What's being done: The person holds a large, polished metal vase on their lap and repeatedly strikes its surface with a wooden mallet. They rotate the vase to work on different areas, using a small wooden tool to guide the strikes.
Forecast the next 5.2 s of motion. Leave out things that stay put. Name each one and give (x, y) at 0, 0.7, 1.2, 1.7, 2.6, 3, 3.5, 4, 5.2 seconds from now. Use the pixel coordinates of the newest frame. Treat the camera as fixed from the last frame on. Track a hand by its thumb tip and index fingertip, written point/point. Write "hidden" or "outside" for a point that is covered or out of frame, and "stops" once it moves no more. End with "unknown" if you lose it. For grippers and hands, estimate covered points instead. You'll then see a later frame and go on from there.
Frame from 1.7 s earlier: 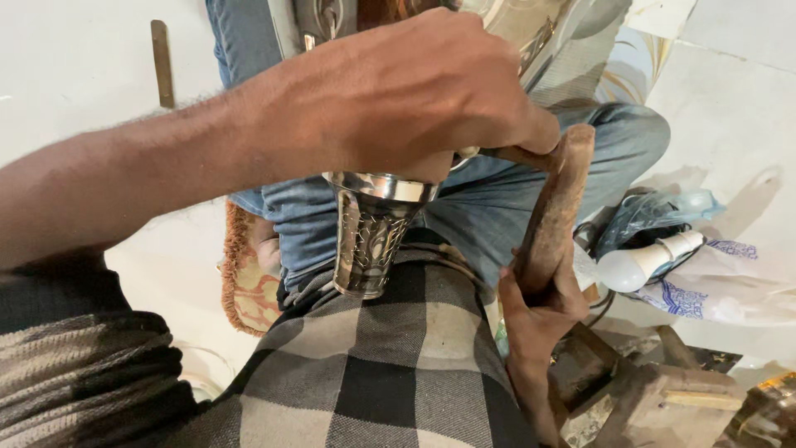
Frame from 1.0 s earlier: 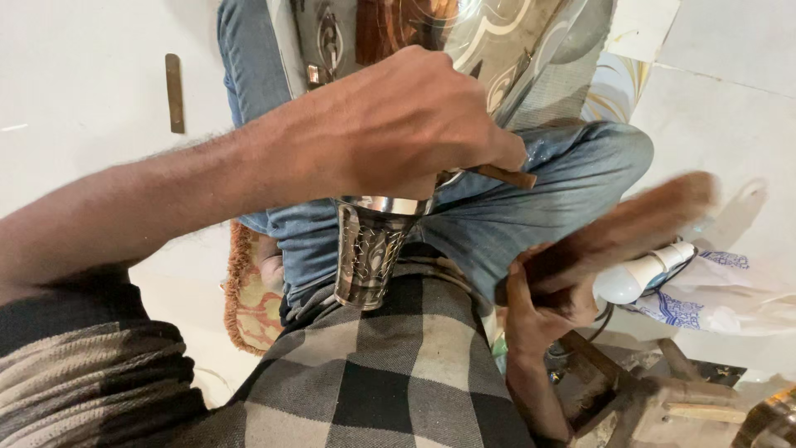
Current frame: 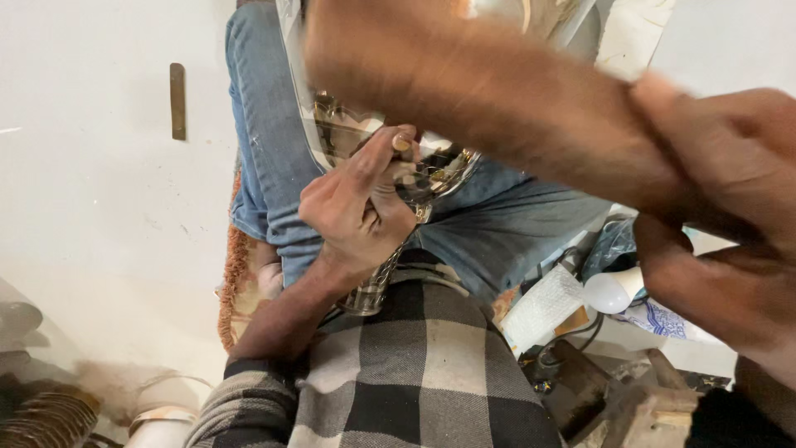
large polished metal vase: (410, 106) (424, 66) (430, 48) (428, 44) (436, 74) (409, 79) (388, 73) (434, 51) (435, 45)
wooden mallet stick: (522, 118) (545, 181) (540, 236) (568, 267) (598, 202) (599, 111) (554, 88) (550, 208) (551, 246)
small brown chisel: (402, 149) (462, 148) (497, 188) (492, 198) (498, 170) (453, 133) (420, 137) (501, 181) (493, 188)
left hand: (390, 153)/(390, 121) (417, 155)/(481, 127) (435, 140)/(504, 155) (461, 153)/(519, 186) (421, 141)/(491, 147) (401, 156)/(442, 110) (383, 172)/(407, 116) (445, 144)/(506, 152) (441, 141)/(502, 166)
right hand: (633, 216)/(627, 86) (561, 254)/(603, 207) (491, 283)/(529, 249) (495, 265)/(514, 261) (553, 264)/(595, 228) (635, 224)/(664, 139) (601, 182)/(642, 71) (521, 269)/(570, 224) (529, 265)/(546, 264)

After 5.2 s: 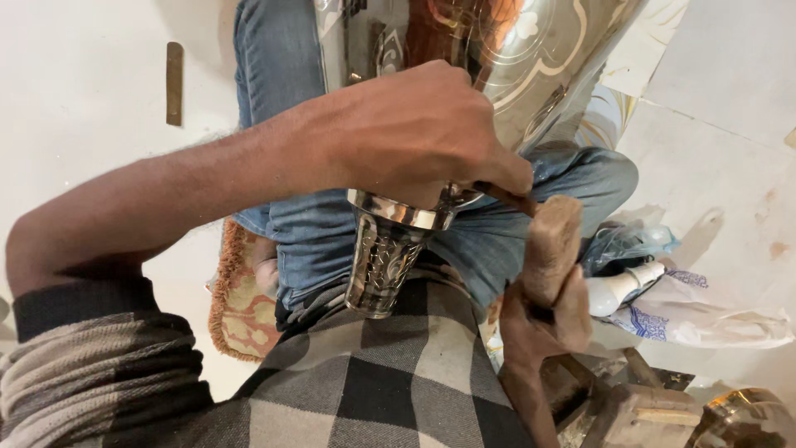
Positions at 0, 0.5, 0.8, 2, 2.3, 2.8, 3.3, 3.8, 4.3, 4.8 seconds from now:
large polished metal vase: (460, 50) (452, 64) (431, 43) (454, 39) (449, 36) (451, 28) (433, 62) (402, 73) (413, 81) (414, 77)
wooden mallet stick: (550, 251) (702, 183) (568, 143) (562, 220) (586, 120) (458, 109) (552, 152) (509, 154) (643, 172) (556, 220)
small brown chisel: (507, 197) (510, 166) (504, 168) (488, 175) (457, 138) (453, 151) (449, 164) (448, 187) (496, 163) (515, 186)
left hand: (458, 147)/(518, 175) (434, 160)/(508, 147) (416, 155)/(457, 106) (408, 147)/(493, 152) (392, 154)/(456, 117) (376, 148)/(385, 122) (454, 180)/(456, 152) (413, 186)/(443, 164) (431, 186)/(481, 152) (471, 179)/(504, 172)
right hand: (528, 269)/(545, 269) (597, 247)/(639, 232) (674, 232)/(701, 140) (529, 261)/(568, 226) (620, 207)/(663, 136) (627, 180)/(553, 90) (501, 222)/(546, 175) (554, 233)/(598, 183) (587, 235)/(634, 190) (505, 268)/(539, 241)

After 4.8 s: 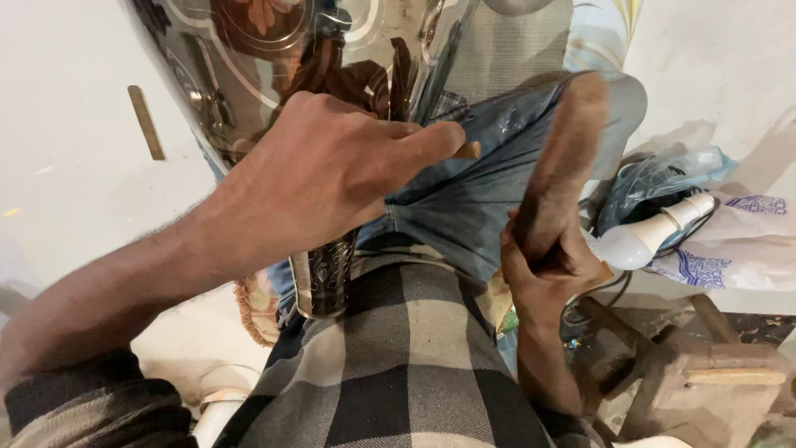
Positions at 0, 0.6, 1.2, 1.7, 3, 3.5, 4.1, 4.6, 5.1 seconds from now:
wooden mallet stick: (560, 168) (555, 107) (391, 170) (501, 116) (416, 128) (327, 169) (328, 174) (431, 84) (641, 188)
small brown chisel: (463, 151) (410, 144) (420, 138) (429, 133) hidden hidden hidden (375, 132) (424, 156)
left hand: (409, 155)/(449, 137) (367, 171)/(393, 121) (371, 190)/(351, 177) (372, 156)/(407, 112) (347, 187)/(346, 130) (342, 170)/(337, 152) (337, 173)/(328, 161) (339, 161)/(351, 114) (366, 141)/(418, 136)
right hand: (510, 231)/(541, 196) (582, 202)/(600, 121) (551, 188)/(534, 156) (565, 204)/(579, 132) (551, 174)/(521, 89) (564, 170)/(505, 120) (495, 188)/(460, 150) (513, 173)/(514, 80) (521, 224)/(563, 204)

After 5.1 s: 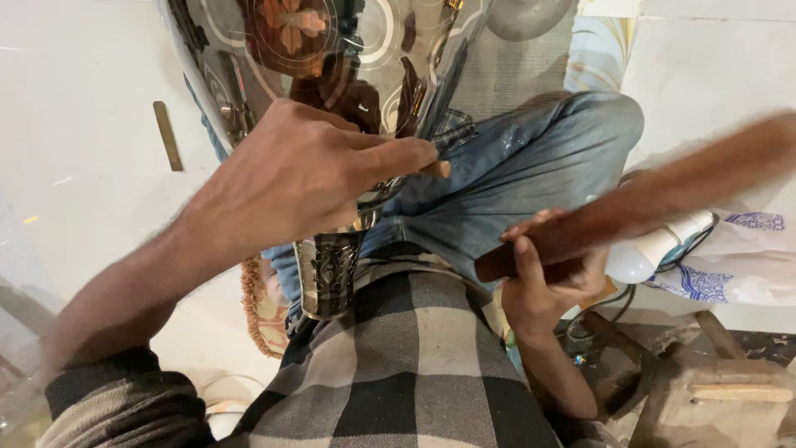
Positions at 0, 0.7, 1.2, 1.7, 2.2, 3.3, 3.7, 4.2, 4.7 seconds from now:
large polished metal vase: (330, 68) (333, 78) (335, 75) (338, 73) (336, 31) (338, 70) (341, 69) (347, 45) (346, 66)
wooden mallet stick: (641, 202) (605, 106) (365, 170) (226, 226) (283, 124) (496, 133) (554, 172) (395, 127) (314, 163)
small brown chisel: (432, 168) (392, 143) (365, 162) (337, 181) (309, 201) (419, 148) (433, 162) hidden hidden
left hand: (376, 154)/(426, 149) (353, 183)/(369, 131) (347, 196)/(331, 174) (334, 184)/(320, 166) (325, 181)/(304, 168) (358, 149)/(414, 128) (364, 147)/(421, 153) (349, 194)/(349, 169) (349, 195)/(346, 184)
right hand: (524, 236)/(565, 216) (558, 213)/(555, 145) (532, 185)/(447, 147) (474, 229)/(370, 151) (494, 177)/(459, 121) (497, 211)/(525, 141) (522, 213)/(546, 190) (555, 162)/(508, 100) (493, 180)/(382, 117)

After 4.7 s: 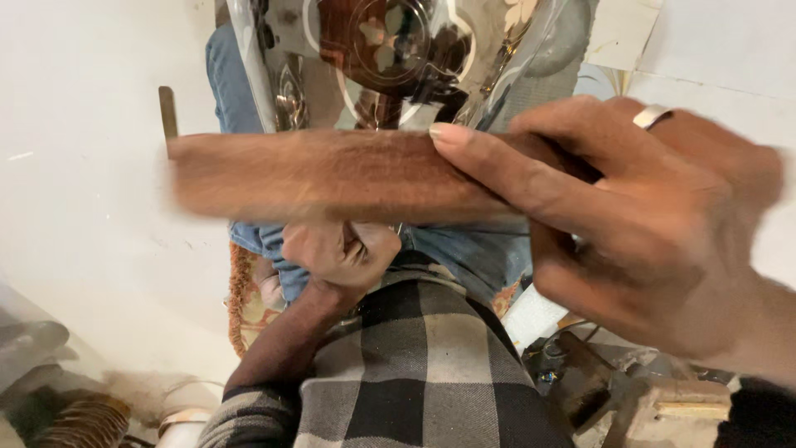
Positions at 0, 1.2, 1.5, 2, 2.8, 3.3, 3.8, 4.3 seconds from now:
large polished metal vase: (379, 81) (391, 43) (384, 80) (395, 75) (391, 70) (399, 66) (385, 97) (430, 14)
wooden mallet stick: (367, 174) (390, 139) (536, 127) (521, 212) (389, 151) (377, 156) (450, 86) (315, 110)
small brown chisel: hidden hidden (435, 156) (457, 180) hidden hidden (349, 159) hidden
left hand: (366, 205)/(365, 193) (372, 196)/(380, 187) (387, 159)/(432, 136) (397, 155)/(457, 165) (368, 176)/(372, 159) (366, 182)/(370, 173) (373, 167)/(334, 141) (368, 164)/(364, 163)
right hand: (528, 206)/(450, 141) (549, 182)/(517, 101) (517, 208)/(554, 141) (529, 245)/(564, 226) (556, 207)/(447, 120) (559, 206)/(444, 130) (525, 172)/(515, 65) (514, 176)/(454, 80)

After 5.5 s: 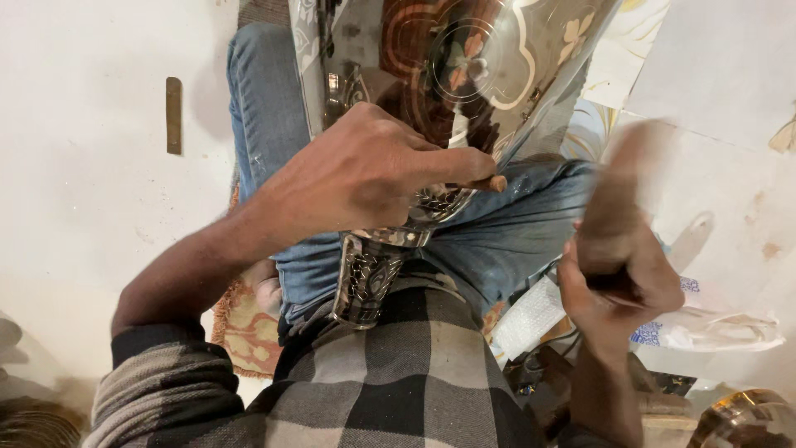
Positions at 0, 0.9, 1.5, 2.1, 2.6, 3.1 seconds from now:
large polished metal vase: (435, 87) (428, 50) (423, 74) (421, 86) (446, 74) (503, 68)
wooden mallet stick: (622, 205) (464, 123) (550, 118) (611, 59) (706, 84) (540, 226)
small brown chisel: hidden (395, 160) (467, 143) (407, 143) (328, 113) (421, 86)
left hand: (408, 166)/(485, 167) (395, 160)/(386, 142) (416, 160)/(464, 116) (394, 163)/(401, 124) (358, 135)/(334, 98) (422, 113)/(426, 58)
right hand: (569, 251)/(594, 221) (606, 172)/(512, 77) (613, 206)/(615, 112) (656, 185)/(603, 47) (589, 136)/(643, 75) (511, 239)/(519, 214)

